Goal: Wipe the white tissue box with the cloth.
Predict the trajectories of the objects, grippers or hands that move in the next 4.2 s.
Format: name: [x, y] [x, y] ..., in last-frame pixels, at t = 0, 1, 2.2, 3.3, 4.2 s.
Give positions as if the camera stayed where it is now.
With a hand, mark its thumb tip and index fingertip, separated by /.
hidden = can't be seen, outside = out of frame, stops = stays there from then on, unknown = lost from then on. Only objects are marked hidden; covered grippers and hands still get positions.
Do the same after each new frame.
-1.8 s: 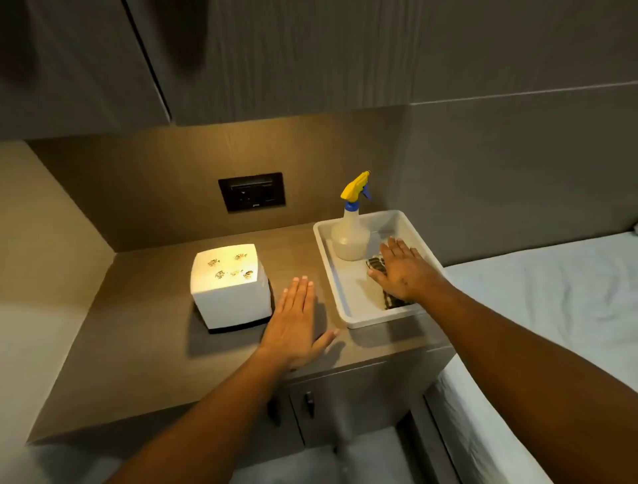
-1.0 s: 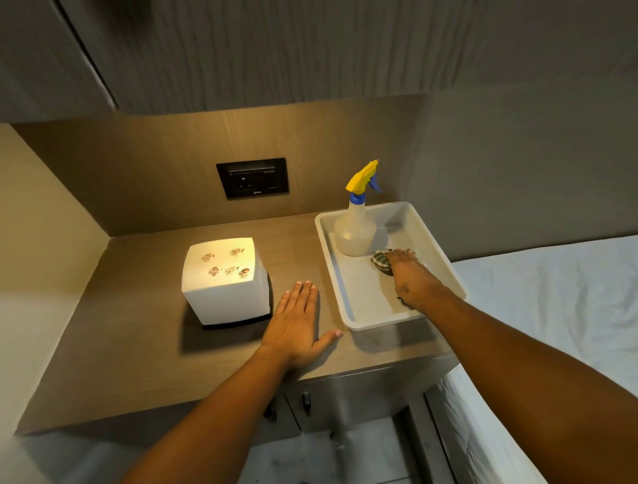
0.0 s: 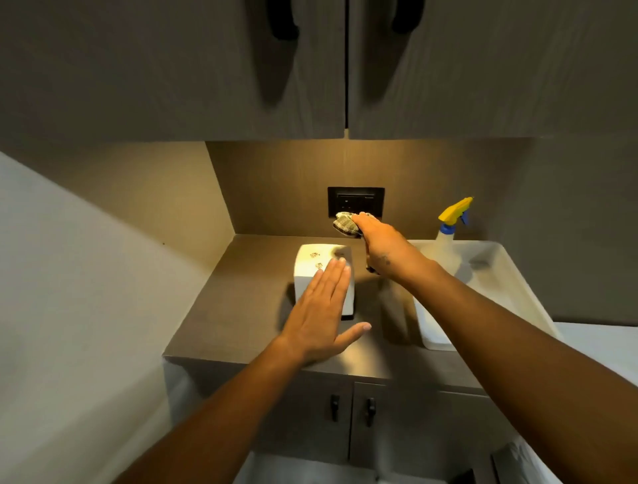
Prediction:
checkered cloth: [351, 226] [326, 242] [306, 243] [304, 243] [306, 253]
left hand: [371, 321]/[350, 265] [327, 300]/[310, 254] [328, 298]/[314, 257] [327, 298]/[311, 257] [326, 298]/[316, 258]
right hand: [369, 263]/[353, 217] [327, 252]/[335, 235] [311, 255]/[313, 238] [308, 250]/[310, 238] [300, 268]/[303, 250]

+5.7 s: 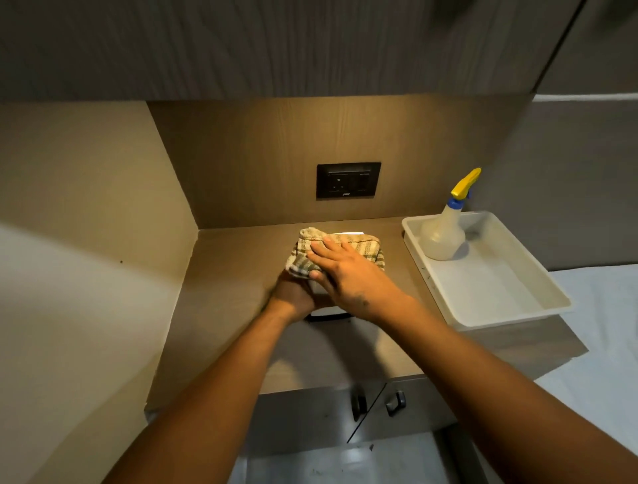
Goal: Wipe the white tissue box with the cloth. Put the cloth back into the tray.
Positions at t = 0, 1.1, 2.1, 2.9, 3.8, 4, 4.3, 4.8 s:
checkered cloth: [331, 251] [343, 232] [342, 228] [328, 248] [313, 241] [349, 230] [322, 235] [478, 241]
left hand: [339, 300]/[323, 255] [348, 303]/[318, 249] [348, 300]/[317, 249] [328, 273]/[325, 259] [317, 260]/[332, 266] [348, 305]/[315, 253] [336, 272]/[333, 262] [402, 275]/[345, 206]
right hand: [312, 269]/[307, 246] [338, 238]/[343, 226] [328, 233]/[337, 221] [315, 262]/[327, 240] [298, 252]/[308, 236] [339, 235]/[348, 223] [308, 243]/[319, 231] [473, 242]/[479, 242]

